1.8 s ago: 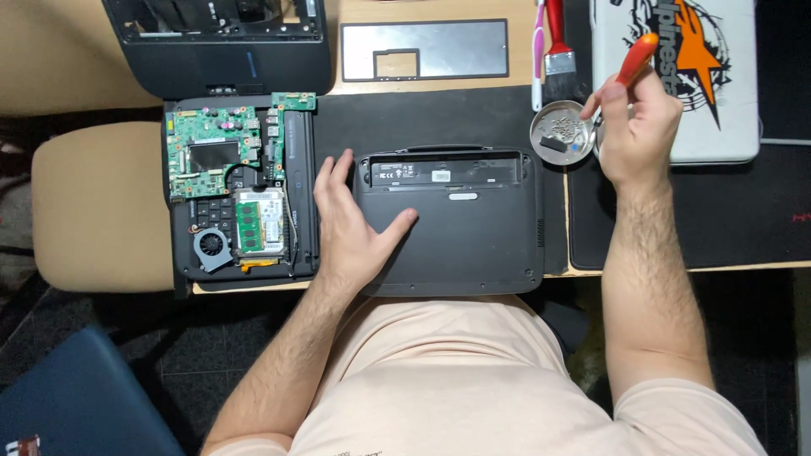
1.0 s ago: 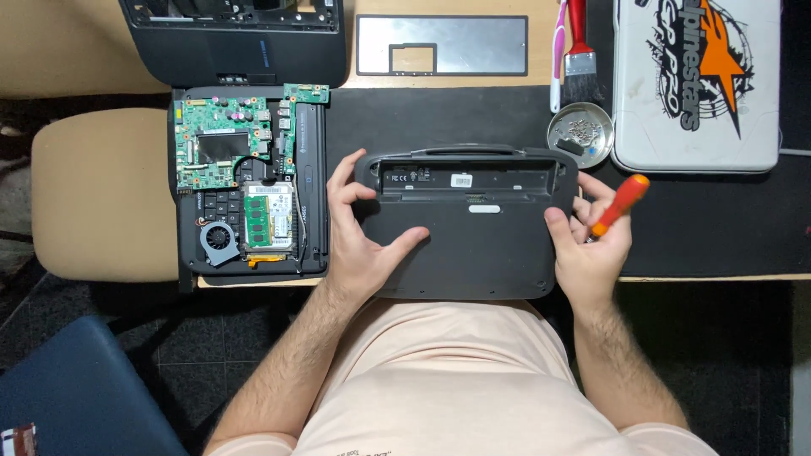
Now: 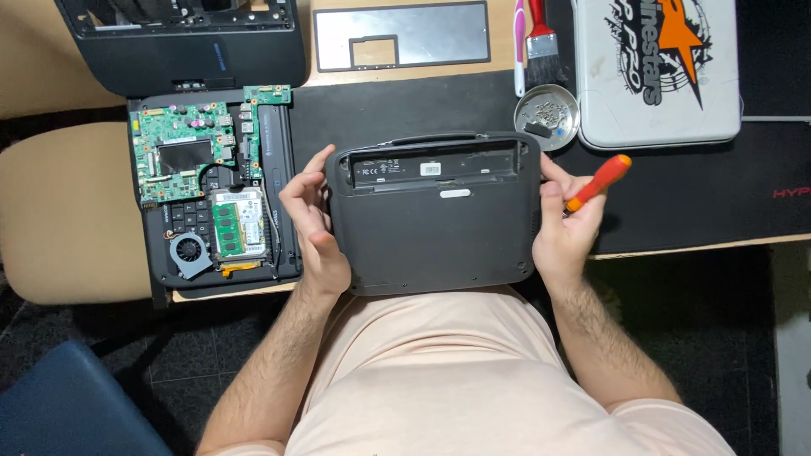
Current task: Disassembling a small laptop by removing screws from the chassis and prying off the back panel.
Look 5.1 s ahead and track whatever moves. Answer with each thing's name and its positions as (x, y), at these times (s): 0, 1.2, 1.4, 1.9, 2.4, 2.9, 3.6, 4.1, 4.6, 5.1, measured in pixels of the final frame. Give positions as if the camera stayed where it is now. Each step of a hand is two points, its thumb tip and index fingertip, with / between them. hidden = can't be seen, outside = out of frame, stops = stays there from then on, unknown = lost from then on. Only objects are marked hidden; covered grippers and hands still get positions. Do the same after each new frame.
orange and red screwdriver: (589, 191) (558, 186) (548, 210) (535, 227) (536, 230) (533, 230) (533, 233) (534, 234) (534, 229) (533, 238)
small black laptop with carry handle: (433, 214) (413, 175) stops
left hand: (317, 248)/(322, 179) (384, 203)/(361, 171) (386, 220)/(365, 181) stops
right hand: (554, 184)/(570, 197) (544, 197)/(531, 203) (526, 221)/(546, 180) (515, 230)/(557, 211) (520, 230)/(565, 216) (516, 228)/(545, 216) (516, 231)/(546, 219) (518, 231)/(524, 229) (516, 229)/(525, 232) (515, 234)/(521, 236)

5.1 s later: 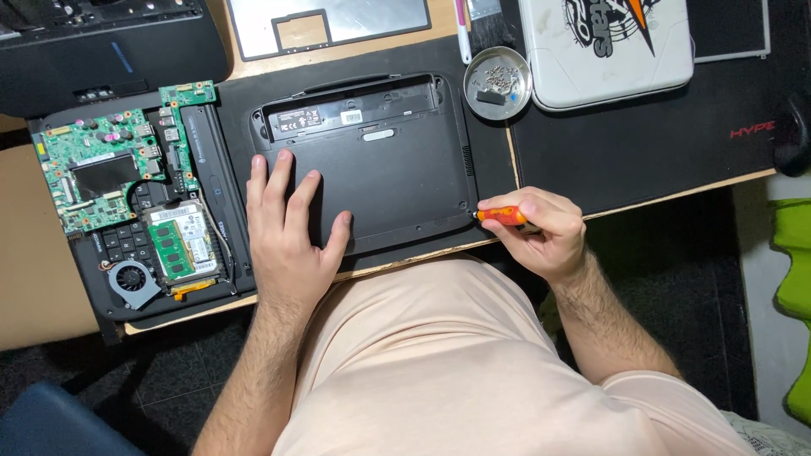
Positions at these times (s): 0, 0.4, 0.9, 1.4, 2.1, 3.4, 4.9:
orange and red screwdriver: (499, 215) (499, 214) (496, 214) (501, 208) (495, 210) (493, 212) (504, 192)
right hand: (480, 214)/(487, 215) (482, 211)/(490, 212) (502, 220)/(500, 208) (531, 198)/(499, 189) (519, 204)/(481, 200) (486, 223)/(492, 200) (494, 196)/(493, 178)

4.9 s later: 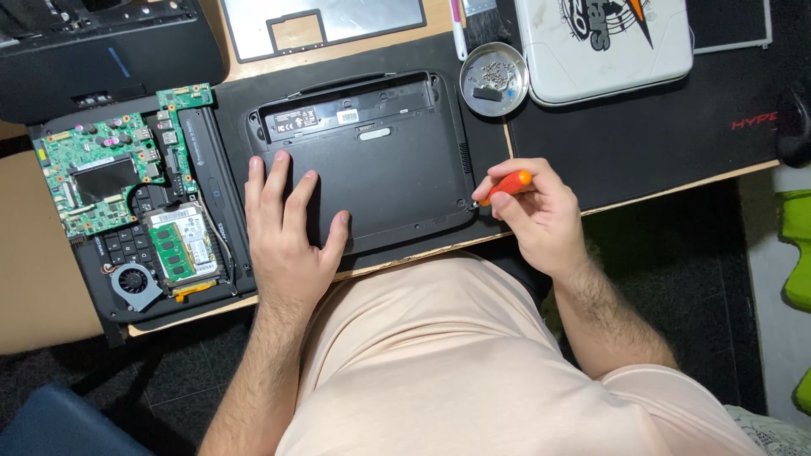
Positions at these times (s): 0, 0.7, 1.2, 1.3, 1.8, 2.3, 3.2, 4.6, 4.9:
right hand: (492, 192)/(492, 173) (494, 193)/(493, 174) (501, 205)/(482, 187) (512, 200)/(480, 173) (507, 188)/(513, 168) (494, 189)/(505, 172) (494, 203)/(495, 152) (494, 195)/(492, 164) (491, 195)/(486, 169)

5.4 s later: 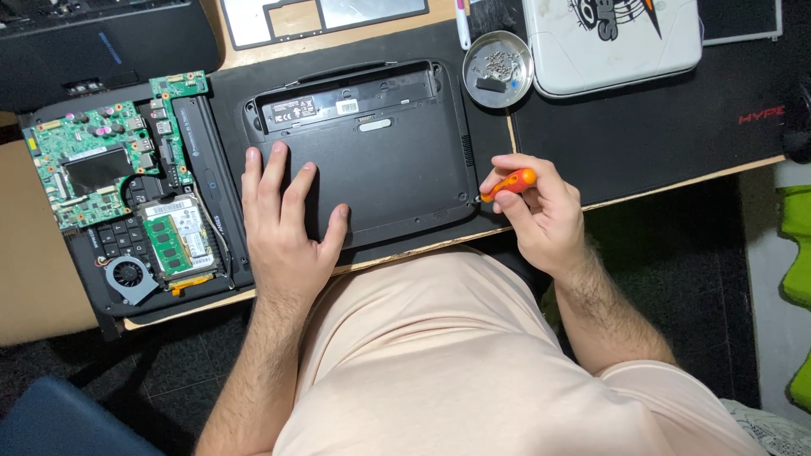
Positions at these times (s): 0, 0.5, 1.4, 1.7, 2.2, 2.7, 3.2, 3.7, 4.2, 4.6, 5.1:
orange and red screwdriver: (509, 185) (574, 130) (539, 118) (459, 206) (440, 217) (433, 224) (438, 227) (435, 231) (439, 232) (441, 224) (434, 222)
right hand: (499, 189)/(496, 160) (601, 130)/(591, 110) (505, 120)/(508, 114) (444, 221)/(485, 181) (425, 222)/(444, 210) (441, 228)/(436, 222) (450, 232)/(447, 202) (446, 230)/(447, 205) (457, 226)/(430, 206) (444, 237)/(443, 201) (445, 212)/(425, 219)

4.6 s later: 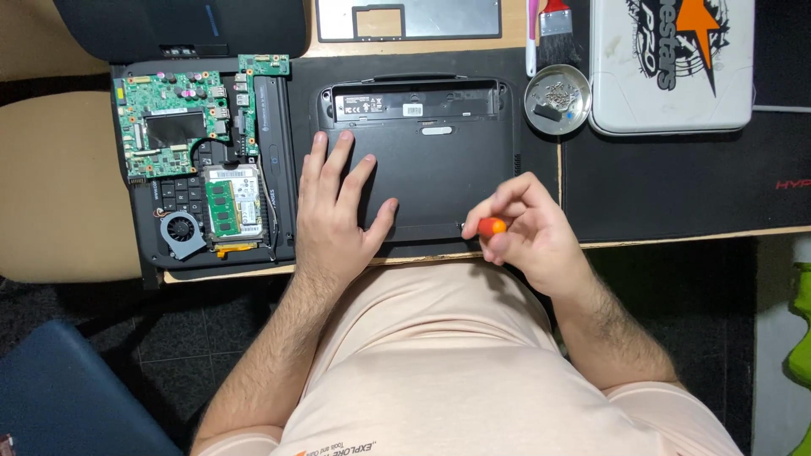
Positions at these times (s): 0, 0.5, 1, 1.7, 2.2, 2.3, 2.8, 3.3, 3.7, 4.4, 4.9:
orange and red screwdriver: (487, 227) (480, 223) (486, 221) (486, 222) (489, 213) (497, 210) (603, 130) (661, 56) (491, 211) (505, 284) (495, 308)
left hand: (393, 198)/(373, 161) (392, 200)/(373, 161) (392, 199)/(373, 160) (392, 198)/(373, 160) (394, 198)/(374, 161) (393, 198)/(375, 160) (393, 198)/(375, 160) (392, 197)/(374, 160) (435, 242)/(427, 207) (435, 247)/(420, 226) (434, 253)/(425, 256)
right hand: (489, 239)/(490, 206) (494, 215)/(470, 220) (503, 224)/(478, 192) (510, 214)/(480, 200) (477, 218)/(477, 189) (489, 212)/(490, 184) (566, 137)/(612, 115) (633, 58)/(637, 54) (484, 228)/(466, 232) (489, 297)/(468, 283) (477, 324)/(460, 300)

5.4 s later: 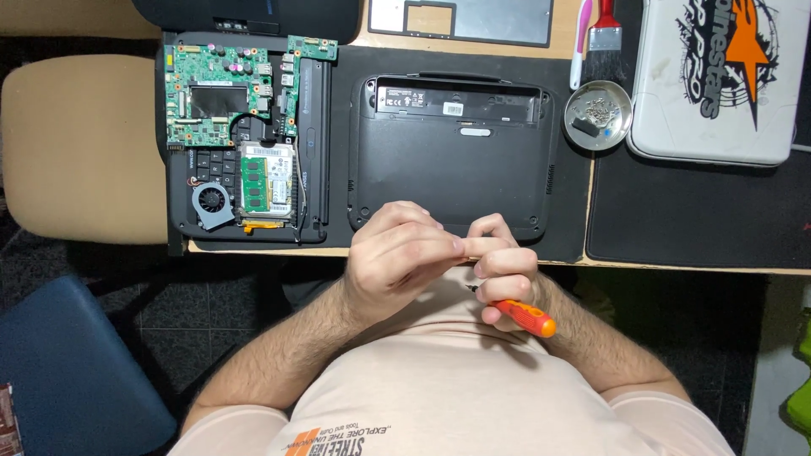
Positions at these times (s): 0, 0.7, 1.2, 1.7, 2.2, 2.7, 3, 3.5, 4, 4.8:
orange and red screwdriver: (513, 310) (561, 198) (436, 219) (425, 220) (419, 231) (429, 227) (429, 229) (429, 232) (428, 214) (421, 219)
left hand: (464, 253)/(464, 252) (400, 220)/(376, 227) (404, 235)/(368, 209) (408, 234)/(373, 215) (405, 233)/(352, 211) (404, 235)/(359, 209) (405, 235)/(362, 208) (405, 236)/(368, 208) (406, 235)/(369, 210) (405, 234)/(373, 214)
right hand: (493, 322)/(480, 297) (535, 196)/(529, 188) (427, 222)/(444, 203) (416, 223)/(432, 211) (422, 241)/(413, 208) (415, 236)/(410, 223) (414, 254)/(423, 213) (423, 233)/(415, 230) (439, 211)/(414, 195) (410, 232)/(405, 211)

